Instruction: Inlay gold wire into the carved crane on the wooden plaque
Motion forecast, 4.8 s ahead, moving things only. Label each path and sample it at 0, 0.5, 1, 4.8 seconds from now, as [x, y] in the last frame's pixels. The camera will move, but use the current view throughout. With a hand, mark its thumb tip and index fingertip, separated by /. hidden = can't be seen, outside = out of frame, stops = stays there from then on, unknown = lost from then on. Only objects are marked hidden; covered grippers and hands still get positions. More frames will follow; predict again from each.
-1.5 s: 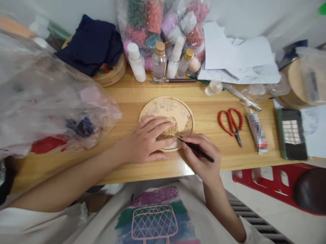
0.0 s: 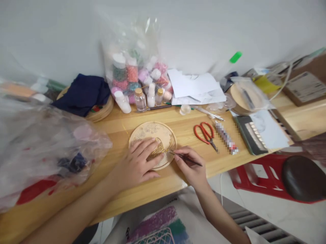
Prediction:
black tweezers: [185, 158] [196, 155] [195, 153] [188, 147]
left hand: [160, 173]/[163, 157] [154, 161]/[158, 150] [168, 144]/[164, 142] unknown
right hand: [175, 156]/[174, 154] [187, 150]/[183, 150] [188, 150]/[182, 144] unknown

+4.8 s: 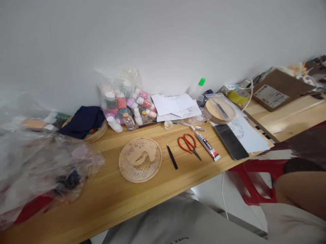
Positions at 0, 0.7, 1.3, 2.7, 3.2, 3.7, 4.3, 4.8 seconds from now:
long thin gold wire: hidden [114, 146] hidden hidden [48, 197] [110, 191] [148, 187] [151, 181]

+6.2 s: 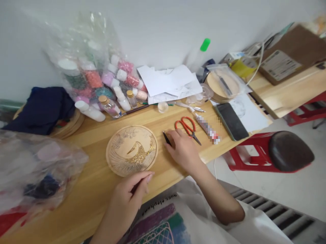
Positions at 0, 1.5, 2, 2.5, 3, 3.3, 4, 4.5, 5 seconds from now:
black tweezers: [168, 140] [172, 167] [173, 168] [169, 177] [167, 177] [167, 176] [156, 129] [162, 135] [168, 137]
long thin gold wire: hidden outside outside outside outside outside [52, 195] [37, 156] hidden
round wooden crane plaque: [132, 151] [132, 151] [132, 151] [132, 151] [132, 151] [132, 151] [132, 151] [140, 147] [143, 146]
left hand: [150, 176]/[154, 176] [146, 170]/[150, 160] [148, 171]/[152, 161] [148, 183]/[150, 174] [147, 180]/[153, 173] [146, 179]/[154, 173] unknown
right hand: [166, 142]/[165, 134] [164, 167]/[158, 162] [166, 167]/[159, 161] [164, 177]/[157, 177] [161, 177]/[155, 174] [162, 176]/[155, 174] [153, 132]/[153, 133] [158, 136]/[156, 130] [162, 138]/[162, 134]

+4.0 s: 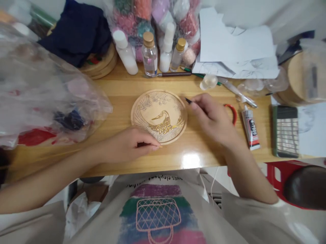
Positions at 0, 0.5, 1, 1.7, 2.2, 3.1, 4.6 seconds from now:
black tweezers: [195, 106] [194, 116] [204, 121] [179, 118] [174, 121] [183, 119] hidden
long thin gold wire: [79, 131] [67, 82] hidden hidden [89, 118] [108, 114] [115, 112]
round wooden crane plaque: [159, 117] [164, 119] [168, 114] stops
right hand: [190, 108]/[188, 109] [189, 115]/[188, 107] [197, 119]/[197, 114] [168, 121]/[166, 122] [169, 119]/[166, 119] [172, 120]/[172, 122] unknown

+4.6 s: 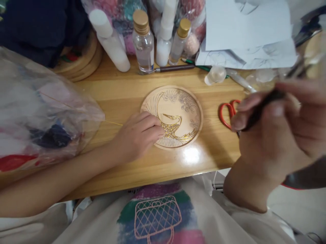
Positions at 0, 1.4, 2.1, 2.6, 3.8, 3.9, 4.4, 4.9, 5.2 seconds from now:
black tweezers: hidden [191, 153] [204, 163] [204, 168] [208, 115] stops
long thin gold wire: [108, 122] [75, 127] [56, 154] [69, 189] [71, 170] [68, 171] [70, 167] [65, 171] [59, 175]
left hand: [162, 133]/[162, 135] [164, 135]/[160, 138] [162, 140]/[158, 143] [165, 148]/[162, 149] [166, 162]/[169, 160] stops

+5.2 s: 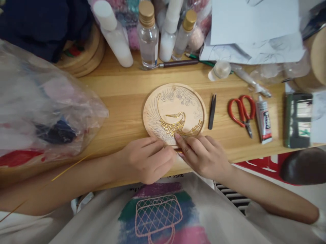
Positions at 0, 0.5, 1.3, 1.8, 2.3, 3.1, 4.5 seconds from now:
black tweezers: [212, 112] [212, 112] [212, 112] [212, 112] [213, 114] [231, 164] [202, 144]
long thin gold wire: [66, 170] [63, 173] [57, 177] [41, 189] [44, 139] [63, 133] [74, 138]
left hand: [172, 158]/[171, 155] [171, 159]/[172, 155] [171, 158]/[170, 155] [172, 154]/[169, 153] [165, 131]/[163, 134] stops
right hand: [179, 149]/[175, 137] [178, 149]/[176, 135] [176, 154]/[172, 136] [200, 136]/[197, 131] [209, 108]/[212, 111] [223, 147]/[213, 138] [185, 142]/[183, 140]

